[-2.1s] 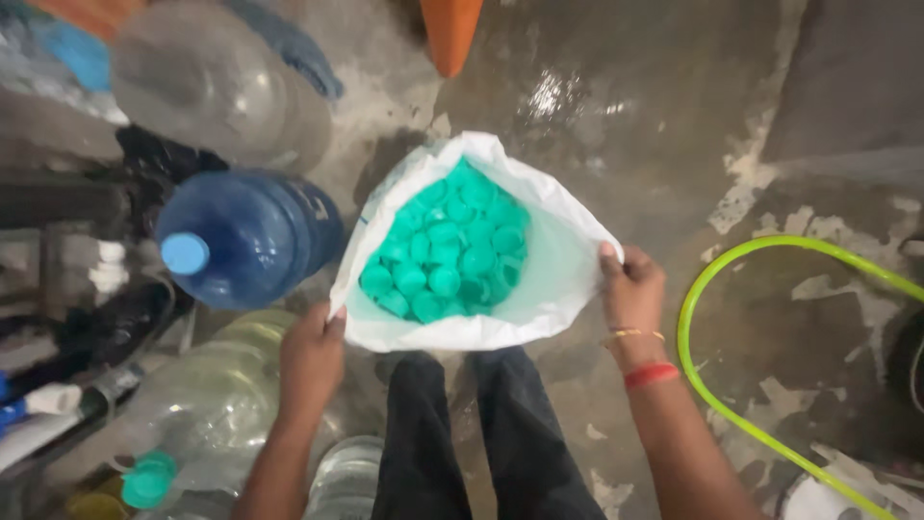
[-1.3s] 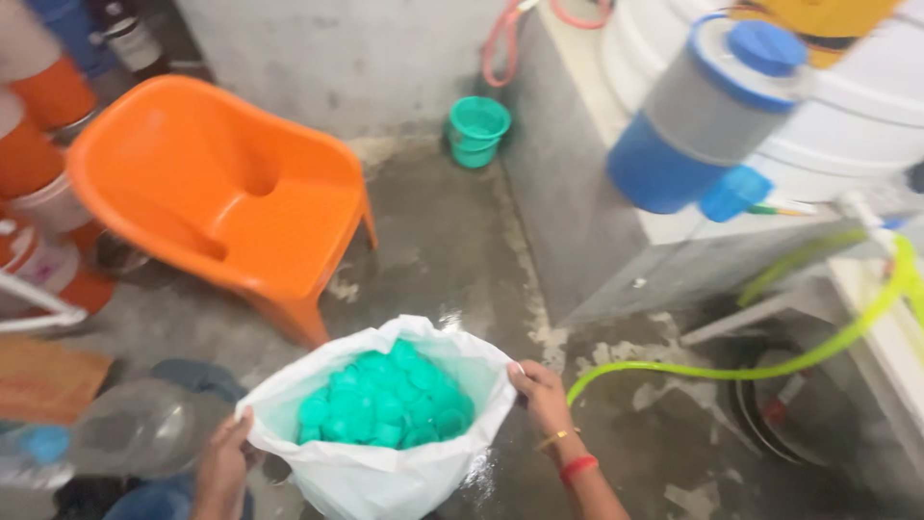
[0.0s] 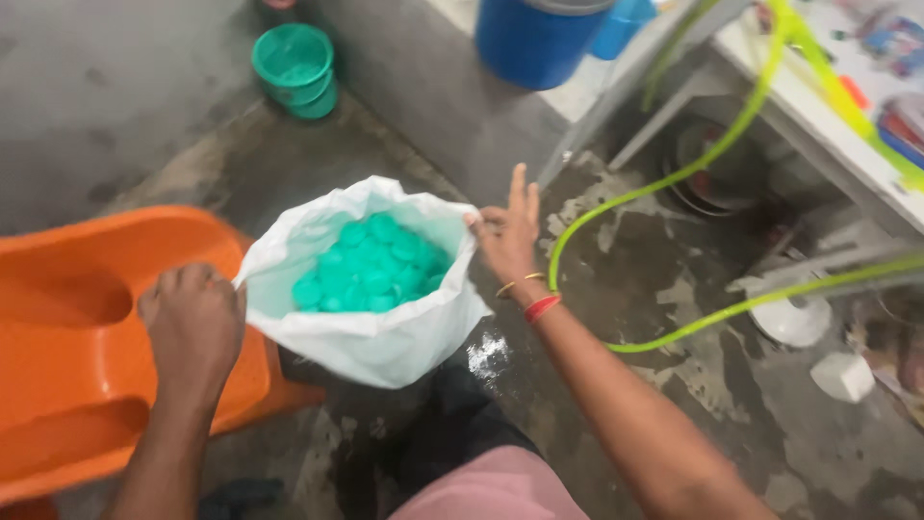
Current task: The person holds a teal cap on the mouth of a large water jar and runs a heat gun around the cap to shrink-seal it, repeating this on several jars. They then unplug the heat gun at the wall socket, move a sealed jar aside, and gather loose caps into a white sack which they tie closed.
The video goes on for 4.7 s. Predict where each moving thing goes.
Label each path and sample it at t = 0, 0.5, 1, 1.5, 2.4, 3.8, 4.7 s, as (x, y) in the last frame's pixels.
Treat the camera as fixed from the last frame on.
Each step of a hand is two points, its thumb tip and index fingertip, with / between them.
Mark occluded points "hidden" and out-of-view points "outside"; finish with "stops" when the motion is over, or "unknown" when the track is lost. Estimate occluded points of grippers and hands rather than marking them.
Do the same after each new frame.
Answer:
white sack of teal caps: (367, 285) (382, 206) (343, 150) (282, 115) (175, 23) outside outside
left hand: (243, 292)/(224, 293) (274, 227)/(263, 232) (254, 161)/(246, 166) (182, 109)/(181, 114) (75, 39)/(75, 42) outside outside
right hand: (467, 227)/(479, 215) (474, 152)/(481, 152) (439, 102)/(448, 104) (379, 66)/(394, 72) outside outside outside

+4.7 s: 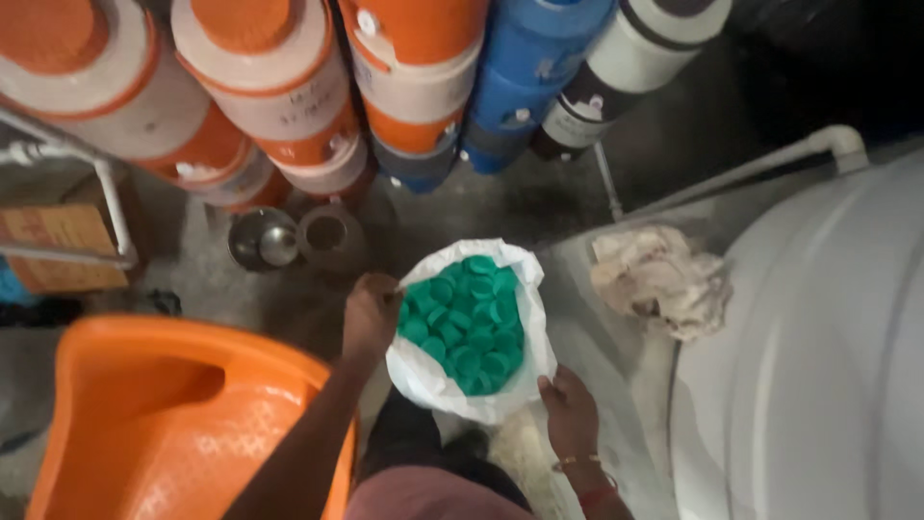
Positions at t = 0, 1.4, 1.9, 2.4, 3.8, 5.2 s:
white sack of teal caps: (468, 329) outside outside outside outside outside
right hand: (543, 381)/(549, 369) outside outside unknown

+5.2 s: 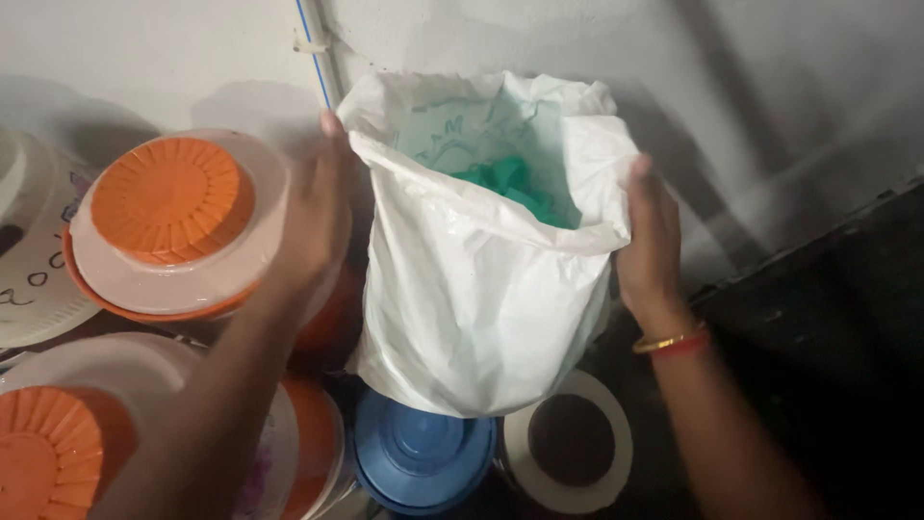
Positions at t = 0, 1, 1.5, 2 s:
white sack of teal caps: (484, 246) (477, 265) (474, 278) (478, 271)
left hand: (330, 128)/(354, 179) (486, 234)/(496, 203) (507, 255)/(486, 235) (450, 238)/(434, 203)
right hand: (649, 164)/(610, 165) (427, 254)/(424, 208) (516, 284)/(516, 265) (533, 271)/(538, 241)

